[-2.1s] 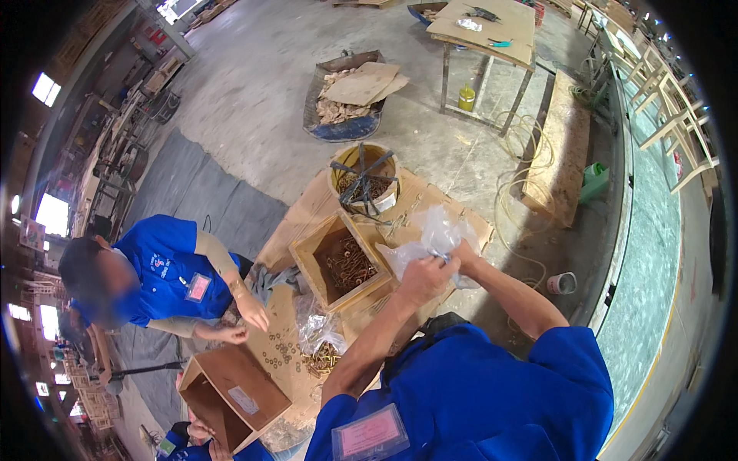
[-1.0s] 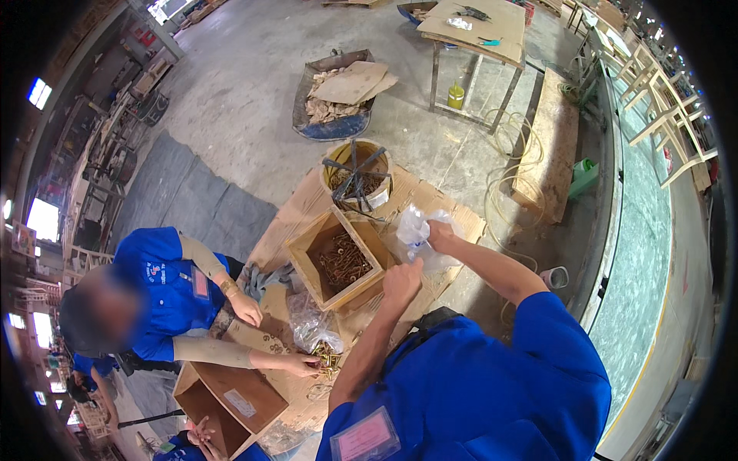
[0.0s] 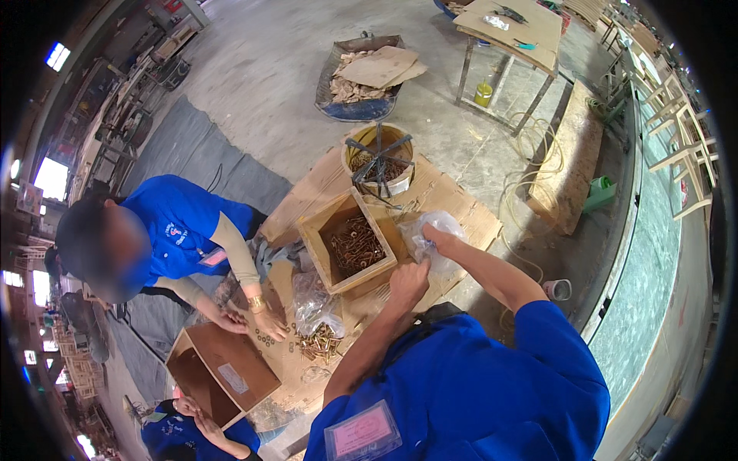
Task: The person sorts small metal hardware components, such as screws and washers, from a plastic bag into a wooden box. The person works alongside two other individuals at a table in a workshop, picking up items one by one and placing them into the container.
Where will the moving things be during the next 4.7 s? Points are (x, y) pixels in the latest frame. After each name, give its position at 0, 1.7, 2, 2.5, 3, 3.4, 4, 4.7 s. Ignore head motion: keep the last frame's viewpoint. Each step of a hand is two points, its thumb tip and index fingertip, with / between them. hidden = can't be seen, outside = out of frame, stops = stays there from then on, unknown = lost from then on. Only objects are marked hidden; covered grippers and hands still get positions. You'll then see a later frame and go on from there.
left hand: (422, 271)/(423, 266) (426, 270)/(423, 269) (423, 258)/(422, 256) (415, 271)/(417, 262) (362, 325)/(367, 319) (337, 354)/(336, 352) (353, 344)/(350, 341) (343, 333)/(348, 329)
right hand: (424, 233)/(416, 235) (424, 237)/(425, 236) (413, 233)/(416, 229) (445, 207)/(447, 206) (369, 311)/(372, 320) (321, 324)/(328, 335) (366, 320)/(362, 314) (357, 334)/(350, 328)

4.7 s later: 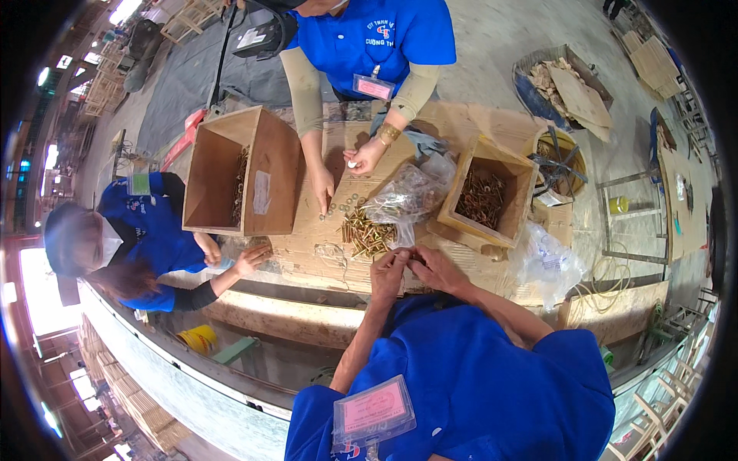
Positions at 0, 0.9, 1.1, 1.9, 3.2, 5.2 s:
handful of brass bolts with washers: hidden (399, 254) (405, 256) (394, 250) (319, 264) (390, 240)
left hand: (405, 251)/(409, 251) (398, 253)/(398, 257) (406, 259)/(405, 257) (399, 248)/(399, 239) (339, 250)/(340, 244) (392, 241)/(392, 244)
right hand: (413, 263)/(410, 251) (423, 240)/(414, 238) (414, 241)/(404, 240) (406, 246)/(398, 250) (403, 257)/(395, 254) (408, 232)/(400, 233)

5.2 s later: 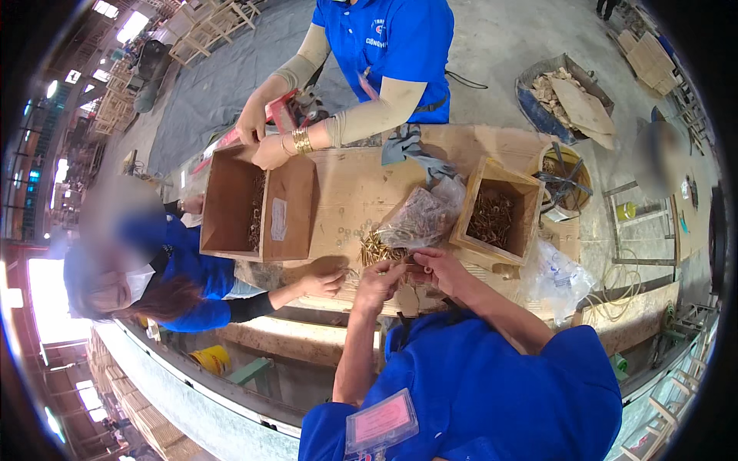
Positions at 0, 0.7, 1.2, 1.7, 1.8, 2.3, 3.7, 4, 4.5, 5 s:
handful of brass bolts with washers: (399, 265) hidden hidden hidden (412, 269) (368, 291) (408, 278) (417, 272) (413, 279) (409, 286)
left hand: (401, 266)/(402, 269) (423, 267)/(421, 274) (417, 263)/(418, 269) (409, 256)/(415, 258) (409, 257)/(413, 262) (362, 268)/(370, 269) (418, 277)/(418, 268) stops
right hand: (417, 255)/(409, 257) (425, 257)/(420, 254) (426, 271)/(418, 259) (418, 276)/(410, 252) (420, 274)/(413, 255) (422, 266)/(414, 255) (425, 269)/(411, 252) (424, 270)/(410, 258) (423, 278)/(408, 263) (422, 279)/(409, 254)

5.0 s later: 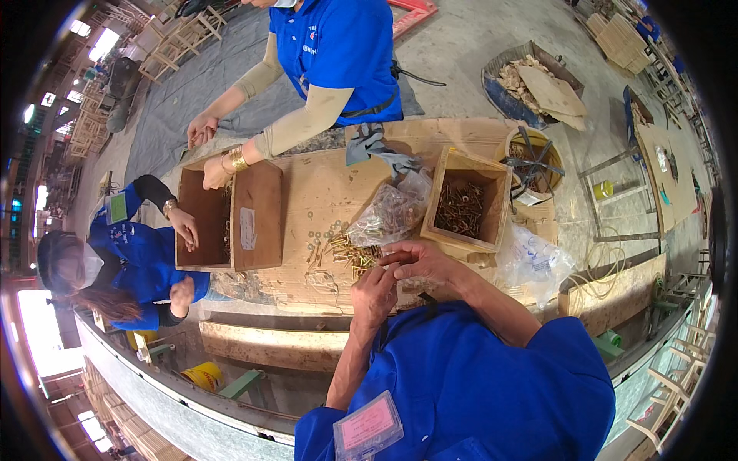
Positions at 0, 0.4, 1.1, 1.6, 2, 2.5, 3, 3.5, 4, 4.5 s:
handful of brass bolts with washers: (383, 282) (380, 288) (382, 267) (207, 224) hidden hidden hidden hidden hidden hidden
left hand: (391, 277)/(396, 266) (377, 262)/(385, 269) (374, 260)/(378, 264) (214, 219)/(219, 227) (245, 215)/(245, 214) (215, 204)/(212, 203) (247, 290)/(246, 281) (274, 297)/(268, 290) (293, 280)/(285, 274) (302, 278)/(292, 271)
right hand: (396, 274)/(382, 251) (404, 268)/(382, 244) (390, 261)/(382, 249) (394, 248)/(387, 246) (398, 244)/(391, 239) (458, 195)/(455, 184) (458, 225)/(457, 222) (448, 196)/(446, 194) stops

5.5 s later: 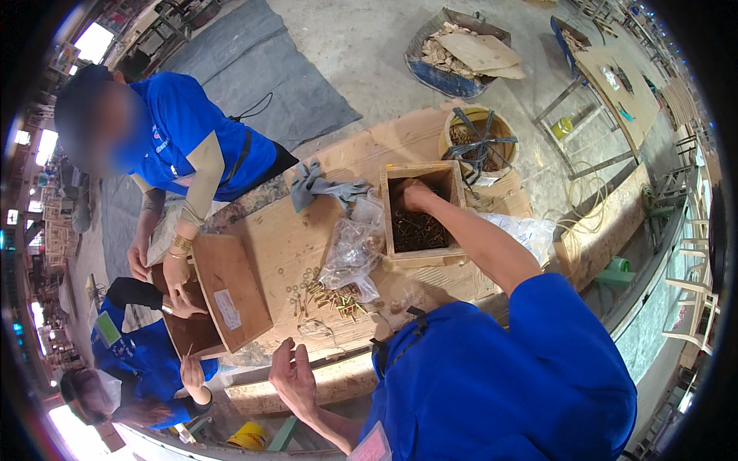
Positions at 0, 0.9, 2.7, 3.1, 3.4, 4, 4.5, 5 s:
left hand: (300, 347)/(290, 341) (317, 336)/(305, 328) (328, 331)/(316, 322) (328, 329)/(317, 319) (335, 325)/(325, 314) (341, 320)/(333, 316) (344, 310)/(341, 312) (362, 302)/(364, 298)
right hand: (395, 203)/(397, 200) (391, 208)/(393, 208) (392, 203)/(393, 205) (388, 193)/(392, 188) (397, 198)/(401, 191) (400, 284)/(399, 294) (385, 298)/(375, 296) (379, 292)/(370, 293)

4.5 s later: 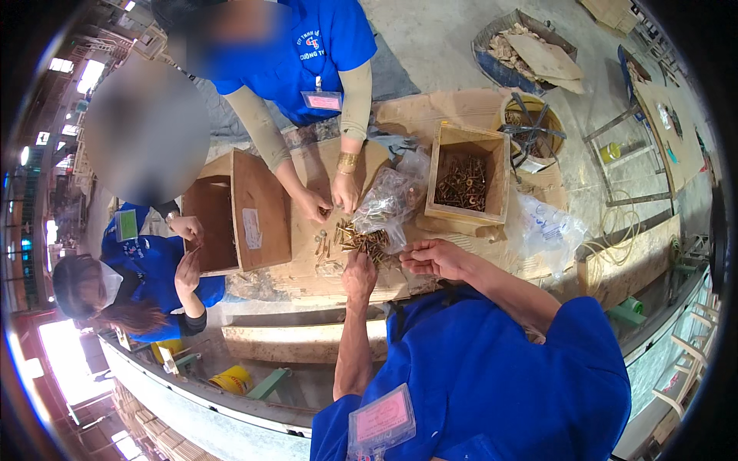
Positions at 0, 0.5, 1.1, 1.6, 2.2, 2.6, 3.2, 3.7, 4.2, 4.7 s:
few brass bolts: hidden (386, 255) (394, 249) (400, 249) (398, 248) (338, 252) hidden hidden hidden hidden
left hand: (369, 257)/(366, 259) (393, 247)/(396, 243) (396, 250)/(397, 246) (406, 251)/(402, 245) (400, 248)/(398, 244) (335, 243)/(339, 243) (375, 261)/(374, 260) (388, 249)/(389, 247) (411, 246)/(406, 242) (417, 246)/(413, 245)
right hand: (415, 253)/(405, 249) (410, 244)/(401, 244) (413, 232)/(407, 236) (411, 237)/(407, 234) (401, 256)/(402, 255) (402, 247)/(392, 241) (414, 237)/(404, 232) (418, 230)/(412, 228) (411, 225)/(402, 222) (416, 228)/(407, 225)

